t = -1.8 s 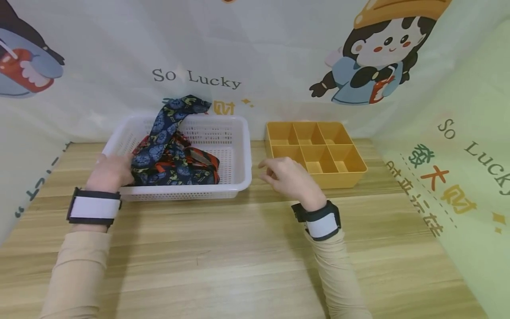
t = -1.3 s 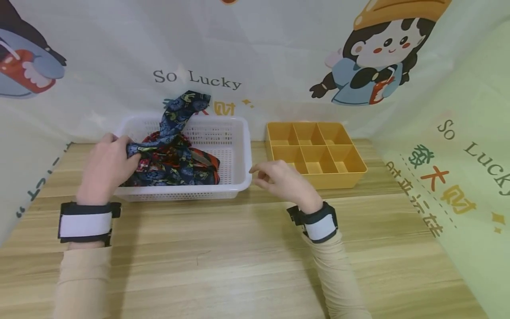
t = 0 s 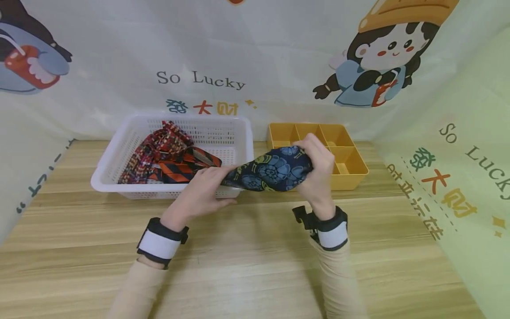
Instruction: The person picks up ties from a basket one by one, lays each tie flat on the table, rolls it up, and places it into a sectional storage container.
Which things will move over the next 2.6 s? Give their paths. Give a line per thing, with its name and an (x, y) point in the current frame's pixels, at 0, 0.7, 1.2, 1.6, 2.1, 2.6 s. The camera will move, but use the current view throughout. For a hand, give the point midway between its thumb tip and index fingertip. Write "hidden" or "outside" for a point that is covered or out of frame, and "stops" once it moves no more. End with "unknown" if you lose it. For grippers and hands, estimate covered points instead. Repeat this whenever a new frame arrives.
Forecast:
navy blue floral necktie: (273, 170) (299, 177) (283, 182) (266, 192) (253, 202) (266, 203)
left hand: (233, 182) (229, 188) (200, 179) (159, 197) (119, 200) (156, 200)
right hand: (279, 151) (338, 158) (346, 171) (344, 178) (348, 187) (359, 184)

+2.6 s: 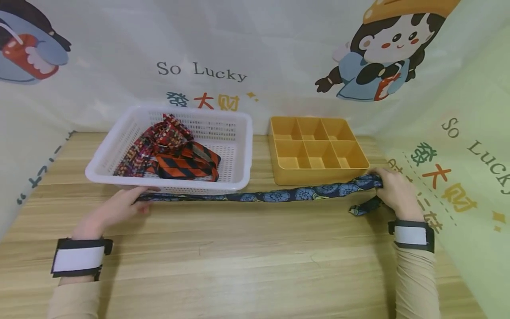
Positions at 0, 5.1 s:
navy blue floral necktie: (267, 197) (249, 206)
right hand: (360, 179) (285, 205)

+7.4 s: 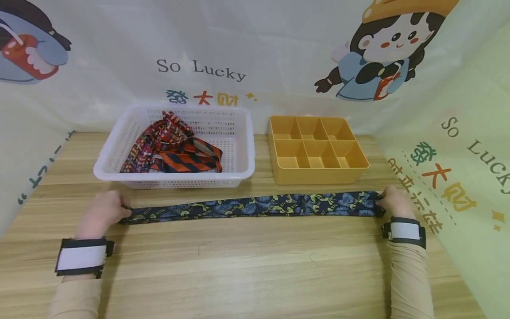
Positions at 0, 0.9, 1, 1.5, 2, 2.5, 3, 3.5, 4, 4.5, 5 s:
navy blue floral necktie: (253, 206) (257, 206) (257, 206) (259, 207) (259, 206) (261, 206) (264, 207) stops
left hand: (131, 209) (146, 206) (142, 205) (147, 208) (144, 208) (151, 206) (162, 207) (157, 202) (170, 206) (163, 200) (164, 202)

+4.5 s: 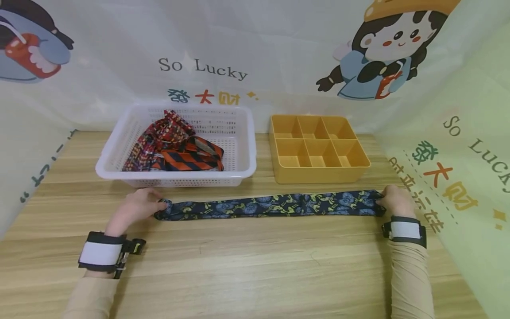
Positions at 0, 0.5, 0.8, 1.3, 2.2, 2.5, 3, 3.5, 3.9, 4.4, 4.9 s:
left hand: (165, 199) (166, 200) (172, 201) (173, 199) (170, 203) (169, 204) (169, 206) (170, 206) (171, 209) (179, 208) (182, 209)
right hand: (365, 197) (359, 196) (359, 197) (359, 196) (294, 193) (211, 209) (169, 209) (172, 208) (176, 209) (182, 210) (185, 208)

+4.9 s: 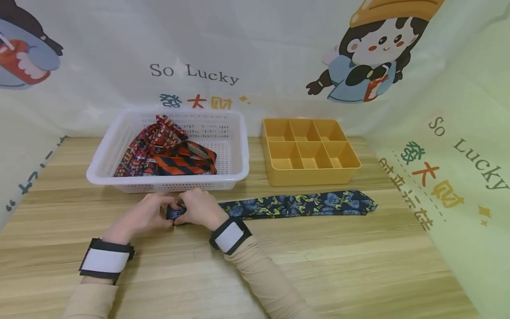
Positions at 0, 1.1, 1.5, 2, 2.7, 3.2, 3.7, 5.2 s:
left hand: (175, 213) (184, 212) (184, 210) (180, 211) (183, 209) (187, 211) (188, 209) (192, 213)
right hand: (178, 213) (187, 211) (184, 209) (206, 208) (235, 205) (214, 203) (190, 208) (198, 212)

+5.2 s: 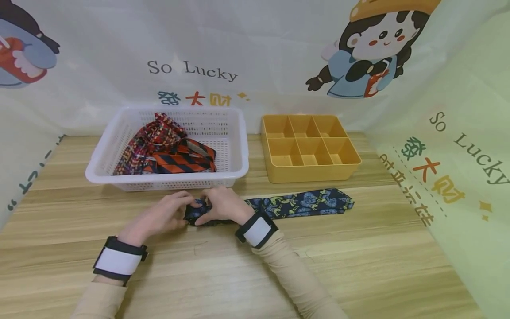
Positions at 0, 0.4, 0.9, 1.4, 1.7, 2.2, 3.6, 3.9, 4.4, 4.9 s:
navy blue floral necktie: (266, 206) (267, 208) (265, 208) (262, 208) (262, 209) (260, 210) (256, 206) (256, 206) (231, 228) (255, 209)

